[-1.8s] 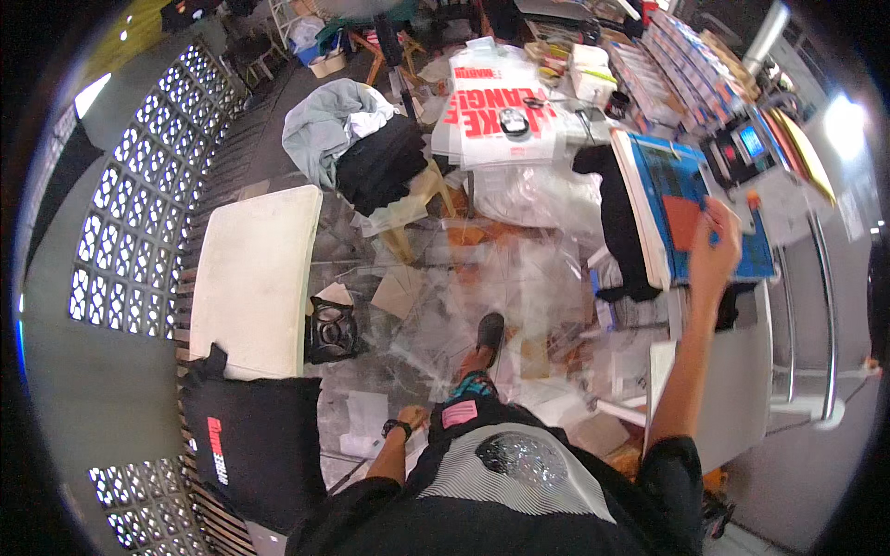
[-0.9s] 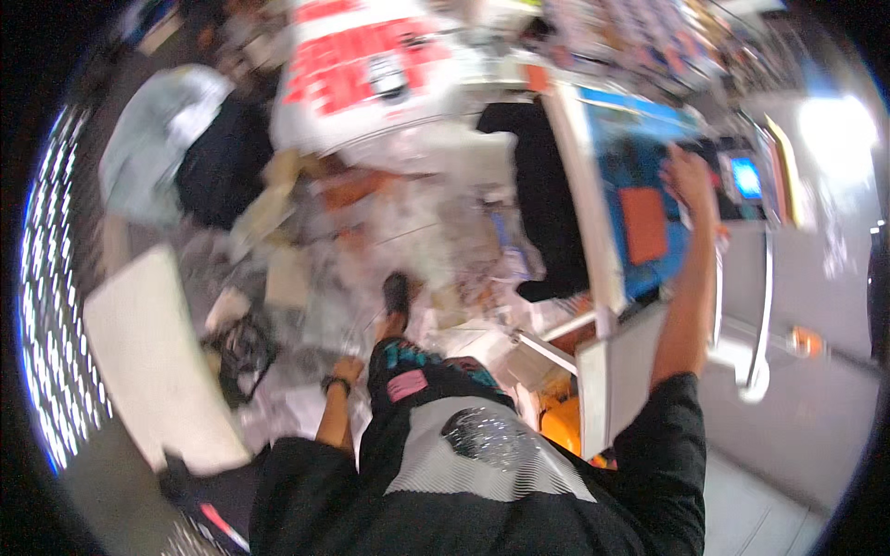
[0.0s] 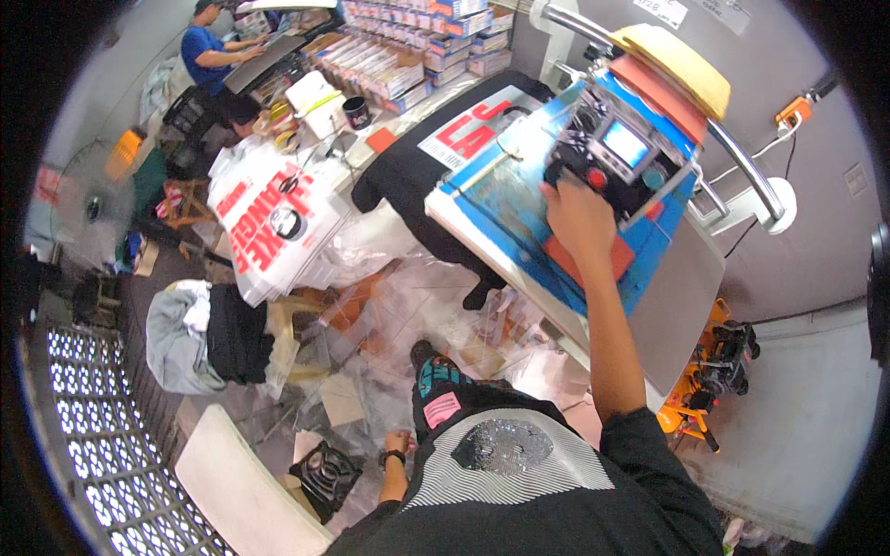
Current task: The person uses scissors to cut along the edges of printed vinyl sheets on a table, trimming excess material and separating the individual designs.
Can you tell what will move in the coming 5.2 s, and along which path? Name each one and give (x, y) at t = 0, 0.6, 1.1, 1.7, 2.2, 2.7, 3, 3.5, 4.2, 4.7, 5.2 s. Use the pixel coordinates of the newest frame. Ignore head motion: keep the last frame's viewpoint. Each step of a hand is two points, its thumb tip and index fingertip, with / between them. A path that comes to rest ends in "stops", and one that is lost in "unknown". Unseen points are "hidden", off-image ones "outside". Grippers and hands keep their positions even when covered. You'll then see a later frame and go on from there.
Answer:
black T-shirt with red JOKE LANG print: (445, 160) (445, 160) (486, 133) (363, 159) outside outside outside outside stops
blue heat press head with control box: (587, 181) (679, 253) stops
left hand: (402, 430)/(407, 432) (348, 160)/(363, 168) (348, 188)/(355, 198) (204, 114)/(227, 104) outside outside outside (446, 540)/(452, 537) (397, 543)/(401, 542) (350, 483)/(355, 486) (304, 408)/(309, 408)
right hand: (537, 187)/(555, 199) (667, 297)/(673, 306) (518, 290)/(514, 294) (517, 239)/(518, 226) (234, 457)/(213, 454) unknown

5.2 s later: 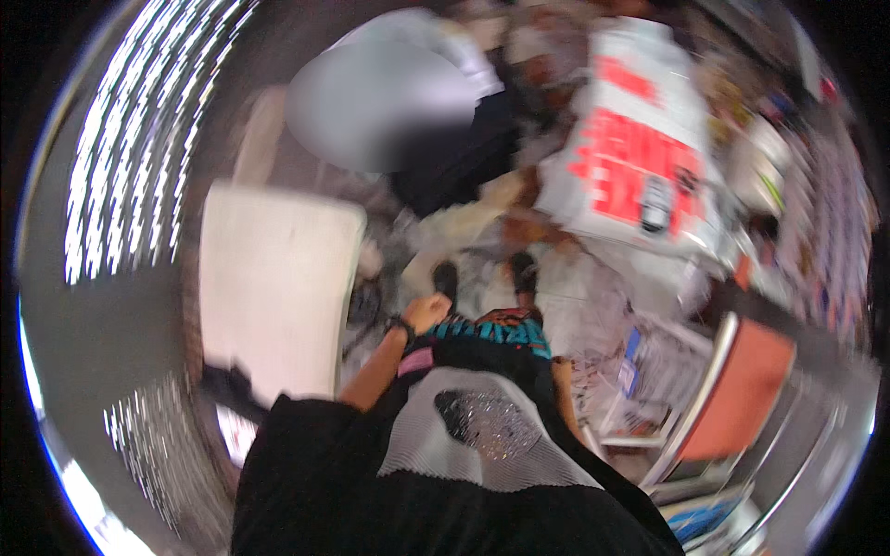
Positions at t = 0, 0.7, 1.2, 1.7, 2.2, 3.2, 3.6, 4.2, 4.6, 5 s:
brown cardboard box with cartoon sticker: hidden hidden (342, 332) (434, 361) (409, 352) (421, 351) (430, 335) (578, 317) (597, 352) (663, 396)
black-handled scissors: (687, 181) (687, 181) (700, 178) (708, 198) (695, 298) (463, 340) (470, 337) hidden hidden hidden
left hand: (439, 304)/(440, 306) (324, 348)/(346, 340) (352, 351)/(362, 342) (478, 366)/(487, 363) (425, 329)/(406, 320) (417, 348)/(398, 350) (410, 345)/(391, 339) (442, 334)/(443, 324) (467, 320)/(470, 317) (418, 310)/(417, 307)
right hand: (547, 357)/(546, 356) (550, 318)/(550, 314) (685, 171)/(710, 177) (700, 176)/(706, 191) (694, 285)/(705, 265) (449, 357)/(463, 347) (452, 350)/(464, 334) (588, 362)/(581, 356) (587, 398)/(581, 390) (644, 412)/(644, 402)

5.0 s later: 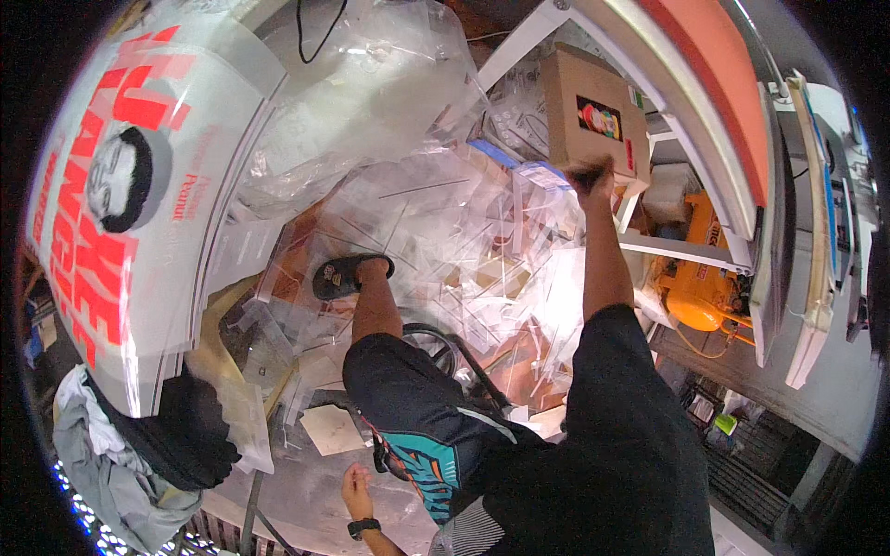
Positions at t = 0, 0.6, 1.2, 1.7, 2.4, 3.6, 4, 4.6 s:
brown cardboard box with cartoon sticker: (595, 122) (558, 128) (558, 128) (558, 128) (558, 128) hidden hidden hidden
black-handled scissors: hidden (458, 303) (453, 303) (450, 303) (451, 295) (304, 298) outside outside
translucent JOKE LANG printed vinyl sheet: (118, 195) (118, 195) (117, 173) (102, 182) (108, 164) outside outside outside
left hand: (358, 471)/(357, 465) (259, 466)/(261, 461) (114, 281)/(88, 299) (104, 275)/(87, 299) (65, 253)/(64, 277) outside outside outside
right hand: (607, 157)/(589, 149) (459, 320)/(455, 318) (456, 359)/(453, 358) (447, 287)/(445, 288) (451, 287)/(447, 295) (317, 311)/(322, 311) outside outside

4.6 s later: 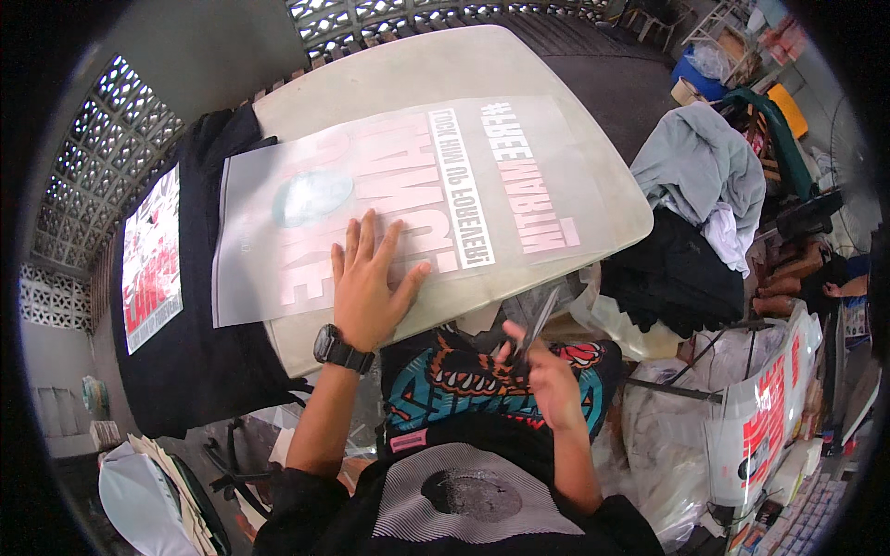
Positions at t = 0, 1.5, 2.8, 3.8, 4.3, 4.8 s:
black-handled scissors: (530, 338) (518, 357) (504, 365) (505, 346) (505, 329) (500, 305)
translucent JOKE LANG printed vinyl sheet: (382, 206) (392, 226) (399, 232) (396, 238) (388, 236) (381, 233)
left hand: (419, 269)/(397, 231) (460, 283)/(432, 235) (463, 284)/(431, 234) (472, 293)/(433, 234) unknown
right hand: (521, 373)/(504, 328) (519, 397)/(502, 370) (489, 383)/(489, 364) (493, 373)/(505, 323) (495, 353)/(505, 306) (489, 325)/(500, 283)

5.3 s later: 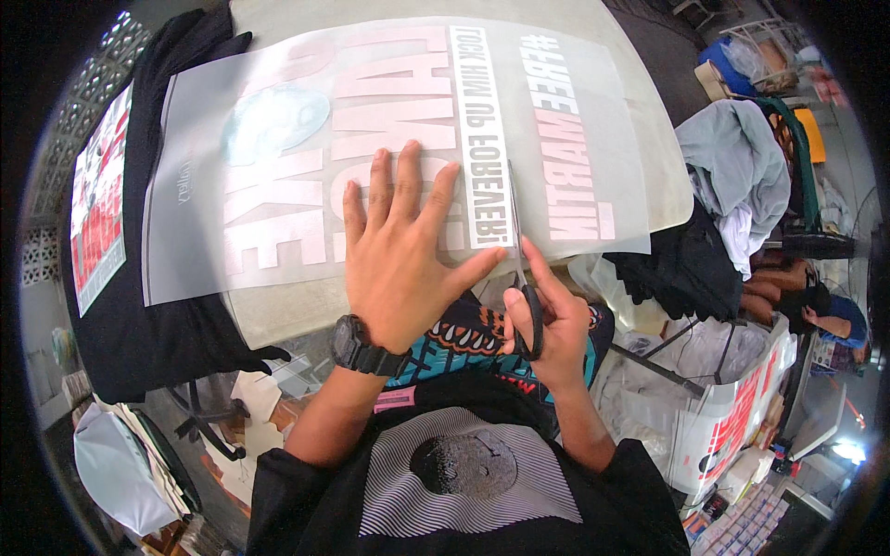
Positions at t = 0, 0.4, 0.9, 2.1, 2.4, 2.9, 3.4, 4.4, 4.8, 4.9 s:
black-handled scissors: (520, 270) (520, 261) (520, 244) (520, 191) (517, 176) (515, 156) (512, 137) (504, 82) (535, 135) (583, 150)
translucent JOKE LANG printed vinyl sheet: (380, 156) (380, 156) (380, 155) (375, 150) (374, 148) (366, 144) (358, 141) (330, 144) (318, 146) (356, 138)
right hand: (505, 294)/(521, 241) (505, 285)/(520, 234) (508, 265)/(521, 216) (504, 202)/(517, 166) (502, 187)/(514, 152) (502, 166)/(512, 137) (496, 143)/(507, 119) (487, 78)/(495, 65) (567, 160)/(566, 111) (600, 190)/(601, 143)

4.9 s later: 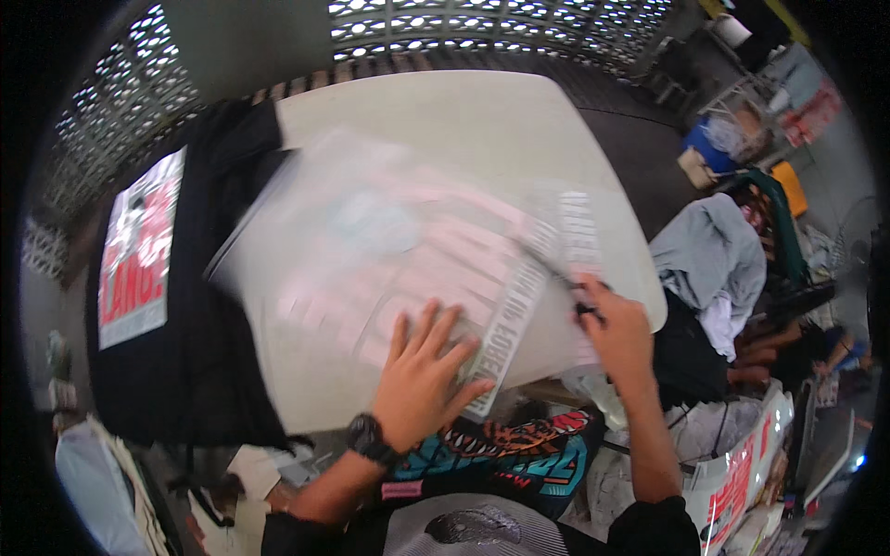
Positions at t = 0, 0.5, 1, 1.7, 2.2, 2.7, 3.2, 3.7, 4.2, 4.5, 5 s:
black-handled scissors: (567, 281) (567, 350) (500, 432) (504, 438) (492, 431) (501, 422) (498, 421) (498, 425) (498, 403) (497, 386) (495, 357)
translucent JOKE LANG printed vinyl sheet: (389, 271) (371, 245) (377, 256) (376, 270) (380, 272) (375, 276) (375, 275) (378, 278) (378, 283) (379, 275) (379, 266)
left hand: (480, 379)/(460, 340) (380, 320)/(370, 285) (437, 333)/(411, 285) (459, 354)/(436, 306) (460, 355)/(434, 307) (463, 355)/(437, 306) (467, 357)/(435, 307) stops
right hand: (581, 313)/(581, 274) (549, 370)/(563, 336) (508, 448)/(479, 437) (505, 454)/(483, 443) (484, 455)/(473, 444) (489, 443)/(482, 431) (486, 442)/(479, 428) (485, 442)/(498, 398) (485, 421)/(496, 378) (485, 405)/(493, 364) (481, 368)/(488, 331)

